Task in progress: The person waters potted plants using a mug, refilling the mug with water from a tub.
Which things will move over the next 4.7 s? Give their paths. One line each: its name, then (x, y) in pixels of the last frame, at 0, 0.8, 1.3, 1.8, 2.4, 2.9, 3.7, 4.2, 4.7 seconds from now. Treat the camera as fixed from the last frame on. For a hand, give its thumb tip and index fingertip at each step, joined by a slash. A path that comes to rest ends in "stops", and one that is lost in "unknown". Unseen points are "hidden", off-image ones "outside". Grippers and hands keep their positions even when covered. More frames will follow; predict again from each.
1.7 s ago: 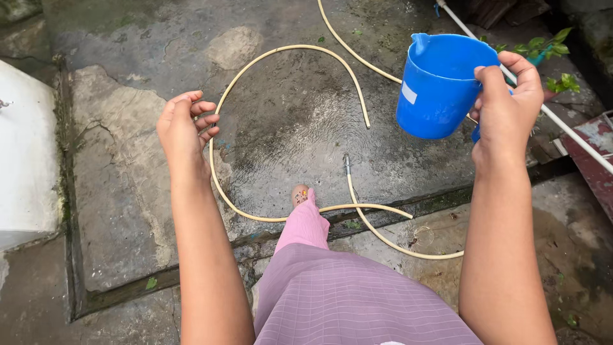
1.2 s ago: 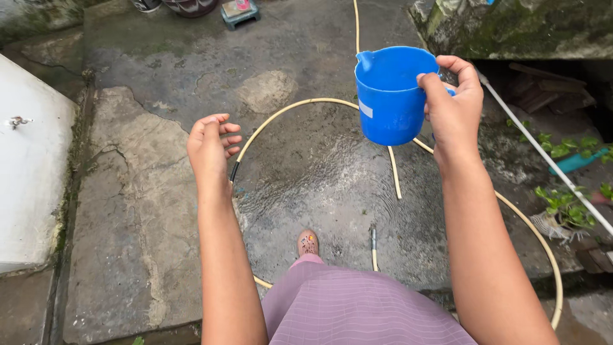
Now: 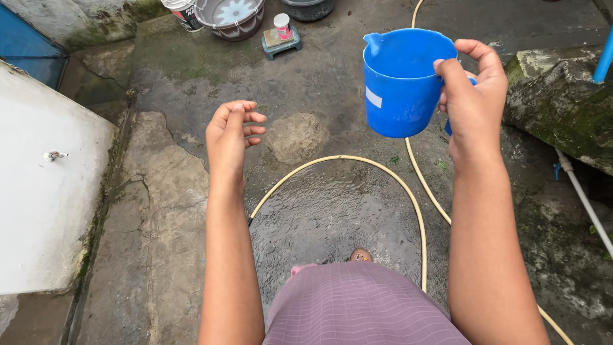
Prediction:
blue plastic mug: (406, 82) outside outside outside outside outside outside outside outside
left hand: (238, 106)/(253, 106) (220, 20)/(231, 19) outside outside outside outside outside outside outside
right hand: (441, 64)/(456, 45) outside outside outside outside outside outside outside outside

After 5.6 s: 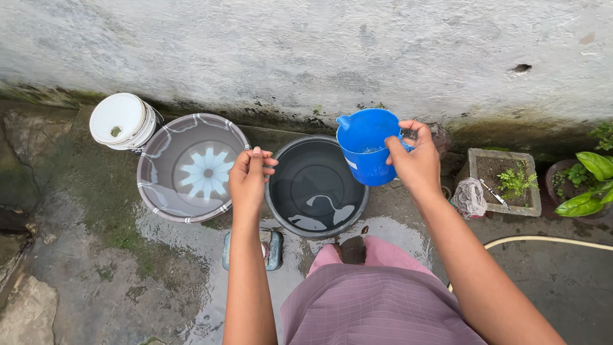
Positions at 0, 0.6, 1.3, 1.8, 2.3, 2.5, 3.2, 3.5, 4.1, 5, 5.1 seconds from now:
blue plastic mug: (370, 147) (378, 121) (348, 159) (341, 178) (342, 190) (339, 190) (327, 184) (322, 166) (314, 127) (261, 221) (250, 245)
left hand: (257, 149)/(269, 155) (278, 154)/(284, 155) (308, 179)/(310, 180) (313, 188)/(316, 188) (308, 195)/(311, 195) (307, 197)/(310, 197) (304, 196)/(307, 196) (295, 188)/(297, 187) (257, 200)/(260, 194) outside/(189, 341) outside
right hand: (389, 139)/(401, 124) (392, 123)/(400, 113) (354, 156)/(360, 150) (342, 177)/(350, 169) (341, 187)/(351, 180) (338, 188)/(349, 180) (332, 183)/(338, 177) (330, 168)/(333, 159) (333, 130)/(337, 114) (285, 204)/(268, 172) (273, 224)/(254, 189)

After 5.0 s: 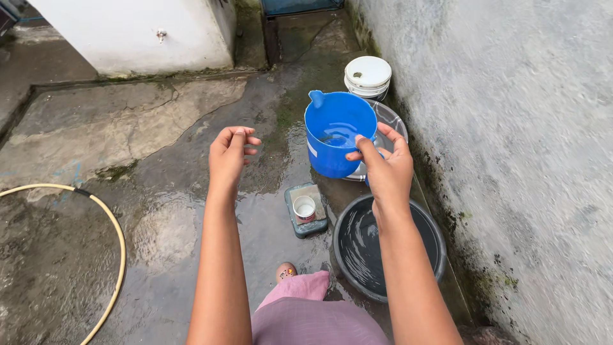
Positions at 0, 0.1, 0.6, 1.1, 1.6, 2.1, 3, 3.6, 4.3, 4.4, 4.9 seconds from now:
blue plastic mug: (339, 133) (321, 131) (190, 114) (44, 136) outside outside outside outside outside outside outside
left hand: (240, 131)/(250, 133) (212, 137)/(223, 137) (72, 149)/(88, 148) outside outside outside outside outside outside outside outside
right hand: (358, 140)/(376, 126) (341, 135)/(359, 120) (205, 110)/(228, 92) (53, 124)/(77, 106) outside outside outside outside outside outside outside

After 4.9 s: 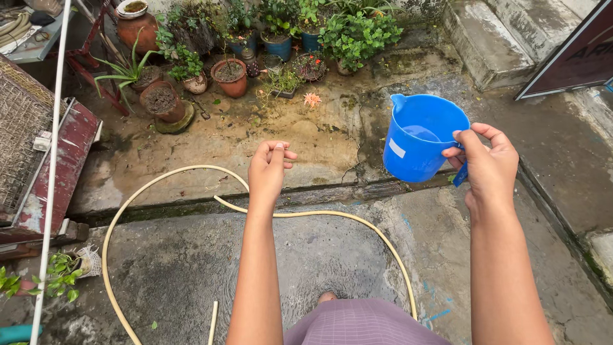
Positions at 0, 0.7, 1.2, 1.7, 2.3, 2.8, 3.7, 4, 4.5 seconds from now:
blue plastic mug: (422, 138) (418, 39) outside outside outside outside outside outside outside
left hand: (279, 143)/(285, 143) (299, 61)/(305, 64) (309, 18)/(314, 21) outside outside outside outside outside outside
right hand: (459, 131)/(472, 124) (446, 27)/(453, 24) outside outside outside outside outside outside outside

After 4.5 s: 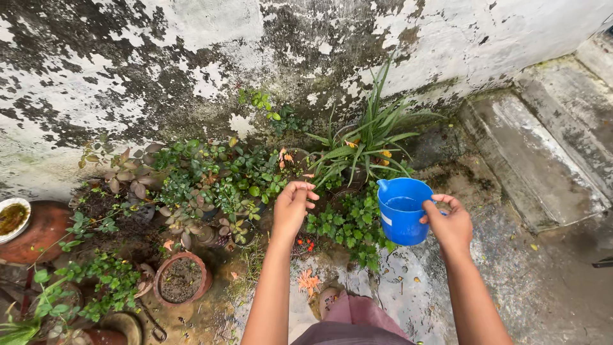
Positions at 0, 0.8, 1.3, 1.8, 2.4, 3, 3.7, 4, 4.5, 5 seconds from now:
blue plastic mug: (404, 211) (392, 213) (393, 217) (395, 225) (395, 220) (411, 229) (401, 240) (390, 227) (408, 212) (413, 229)
left hand: (303, 187)/(311, 186) (312, 194)/(318, 194) (318, 202)/(322, 202) (312, 198)/(316, 199) (309, 200)/(313, 201) (315, 202)/(319, 203) (314, 204)/(318, 205) (311, 205)/(314, 205) (313, 205)/(317, 205) (318, 207)/(322, 208)
right hand: (426, 204)/(432, 196) (400, 206)/(408, 202) (399, 207)/(408, 204) (398, 214)/(408, 208) (399, 205)/(409, 202) (414, 214)/(425, 210) (400, 224)/(402, 222) (392, 213)/(393, 209) (413, 196)/(413, 193) (415, 212)/(418, 209)

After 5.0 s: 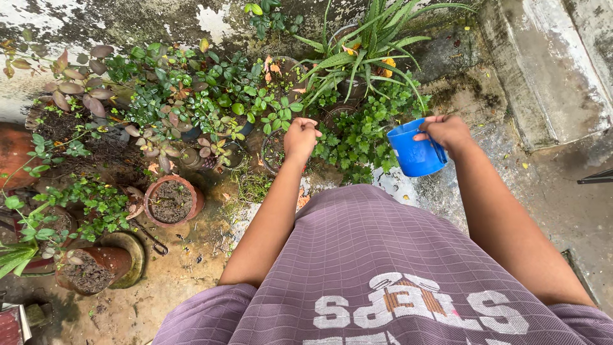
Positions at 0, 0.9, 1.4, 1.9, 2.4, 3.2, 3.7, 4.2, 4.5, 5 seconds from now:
blue plastic mug: (416, 148) (392, 143) (390, 137) (391, 129) (387, 125) (447, 71) (591, 179) outside outside outside
left hand: (310, 123)/(314, 124) (301, 112)/(307, 111) (298, 105)/(304, 105) (297, 106)/(303, 105) (293, 110)/(300, 108) (262, 50)/(273, 46) (377, 55)/(388, 60) (537, 187)/(546, 194) outside outside
right hand: (421, 128)/(424, 125) (389, 124)/(393, 121) (385, 116)/(386, 114) (386, 115)/(387, 109) (384, 112)/(388, 106) (489, 61)/(500, 66) outside outside outside outside

